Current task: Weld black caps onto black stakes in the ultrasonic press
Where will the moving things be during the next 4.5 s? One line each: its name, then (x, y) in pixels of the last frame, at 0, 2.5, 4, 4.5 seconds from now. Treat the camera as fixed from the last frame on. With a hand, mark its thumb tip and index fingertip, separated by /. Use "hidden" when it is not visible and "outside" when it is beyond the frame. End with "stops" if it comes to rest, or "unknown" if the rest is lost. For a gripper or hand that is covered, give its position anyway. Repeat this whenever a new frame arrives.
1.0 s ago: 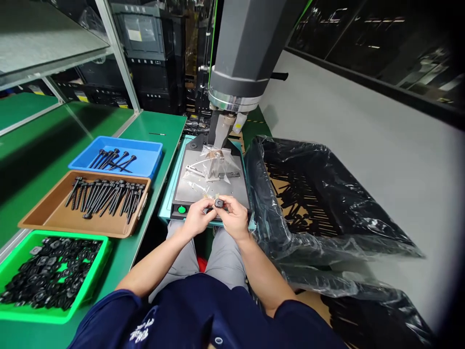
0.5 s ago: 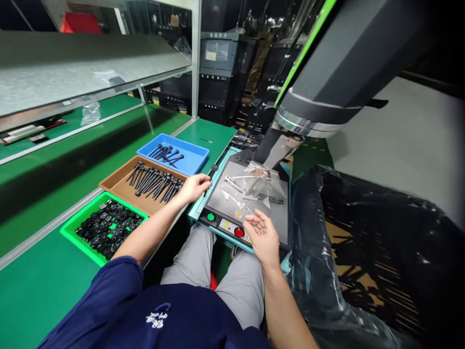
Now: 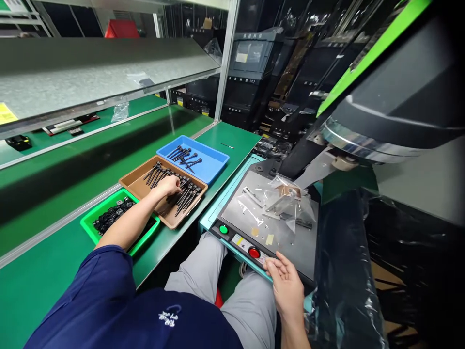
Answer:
black stake: hidden (282, 287) (260, 273) (273, 292)
black cap: hidden (188, 230) (260, 256) (274, 269)
left hand: (181, 190)/(179, 188) (190, 241)/(193, 228) (259, 255)/(262, 248) (265, 228)/(263, 219)
right hand: (268, 260)/(274, 252) (268, 281)/(264, 277) (255, 269)/(248, 272) (280, 273)/(269, 262)

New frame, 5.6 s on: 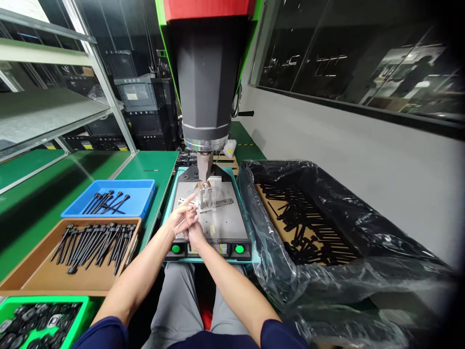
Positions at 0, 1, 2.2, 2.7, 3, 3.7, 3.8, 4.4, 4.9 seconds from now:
left hand: (192, 208)/(196, 193) (191, 202)/(189, 188) (190, 207)/(187, 192) (190, 210)/(186, 195) (191, 211)/(188, 194) (190, 212)/(188, 197) (190, 213)/(188, 197) (173, 228)/(166, 216) (176, 246)/(168, 230)
right hand: (185, 219)/(184, 220) (203, 184)/(205, 181) (222, 189)/(221, 184) (244, 202)/(228, 200) (229, 211)/(229, 208) (226, 215)/(227, 213) (226, 216)/(227, 213) (242, 232)/(245, 227) (242, 251)/(247, 234)

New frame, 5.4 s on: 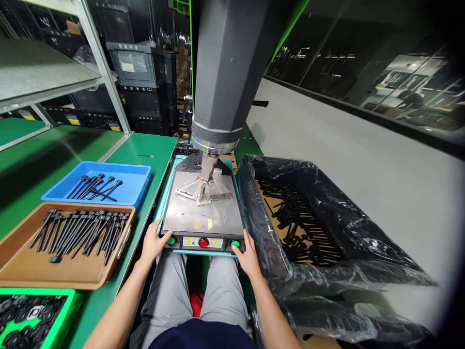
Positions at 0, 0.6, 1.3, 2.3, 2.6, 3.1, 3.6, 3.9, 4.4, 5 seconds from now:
black stake: (203, 190) (203, 190) (203, 190) (205, 220) (203, 252) (186, 255) (176, 257) (143, 258) (100, 243) hidden
black cap: (206, 178) (206, 178) (206, 178) (211, 207) (202, 245) (195, 252) (184, 246) (148, 242) hidden hidden
left hand: (170, 230)/(162, 218) (191, 207)/(185, 194) (192, 211)/(194, 197) (192, 207)/(191, 192) (182, 216)/(178, 206) (194, 261)/(194, 255) (185, 268)/(186, 265) (145, 262)/(147, 259) (113, 238)/(110, 236) (47, 293)/(42, 287)
right hand: (236, 244)/(244, 229) (241, 236)/(245, 227) unknown

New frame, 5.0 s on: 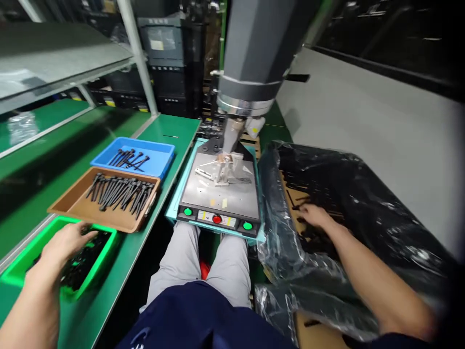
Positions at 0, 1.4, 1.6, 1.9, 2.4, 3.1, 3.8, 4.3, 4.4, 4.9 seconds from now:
black stake: hidden (271, 237) (215, 230) (207, 229) (208, 229) (225, 255) (214, 247) (219, 193) (221, 186) (224, 170)
black cap: hidden (165, 212) (192, 210) (194, 214) (198, 216) (220, 225) (211, 224) (220, 178) (224, 170) (227, 159)
left hand: (98, 229)/(94, 225) (162, 215)/(163, 210) (187, 214)/(186, 207) (191, 217)/(190, 209) (194, 219)/(194, 214) (219, 226)/(220, 218) (212, 187)/(212, 182) (219, 185)/(218, 172) (221, 185)/(219, 172) (221, 181)/(220, 170)
right hand: (294, 199)/(297, 202) (270, 232)/(266, 236) (216, 236)/(212, 242) (208, 235)/(205, 240) (208, 238)/(206, 245) (224, 228)/(217, 228) (213, 224)/(208, 224) (216, 181)/(214, 177) (223, 174)/(224, 169) (225, 162)/(227, 159)

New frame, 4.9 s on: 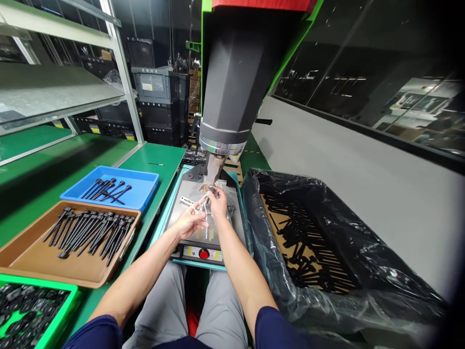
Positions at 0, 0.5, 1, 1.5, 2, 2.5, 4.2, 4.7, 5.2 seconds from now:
left hand: (206, 214)/(205, 201) (207, 214)/(207, 203) (209, 216)/(207, 204) (209, 220)/(208, 208) (208, 221)/(206, 212) (188, 236)/(187, 231) (198, 216)/(193, 207) (208, 224)/(205, 220) (211, 217)/(211, 212)
right hand: (209, 192)/(212, 188) (210, 189)/(210, 183) (220, 189)/(216, 186) (219, 190)/(216, 185) (214, 205)/(212, 203) (235, 243)/(232, 239) (239, 260)/(249, 248) (202, 251)/(200, 250) (212, 201)/(210, 197)

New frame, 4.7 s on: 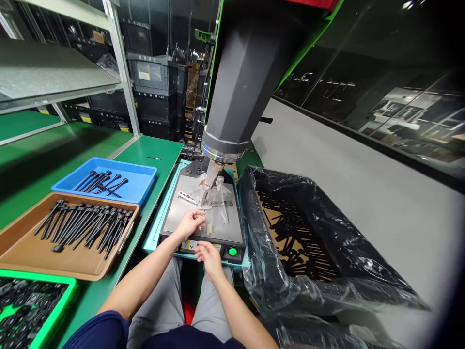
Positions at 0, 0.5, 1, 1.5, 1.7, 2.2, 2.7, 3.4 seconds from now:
black stake: (205, 196) (209, 194) (207, 193) (209, 200) (206, 221) (200, 239) (195, 244) (83, 233)
black cap: hidden (212, 185) (210, 183) (213, 190) (212, 211) (213, 244) (202, 238) hidden
left hand: (208, 218)/(205, 215) (212, 211)/(211, 207) (209, 207)/(207, 200) (205, 208)/(202, 198) (206, 213)/(203, 204) (192, 240)/(190, 232) (203, 255)/(202, 256) (86, 234)/(86, 230)
right hand: (201, 244)/(199, 243) (211, 196)/(209, 192) (210, 184)/(210, 181) (213, 192)/(215, 191) (212, 212)/(212, 211) (207, 250)/(211, 240) (199, 250)/(203, 234) (194, 256)/(197, 243)

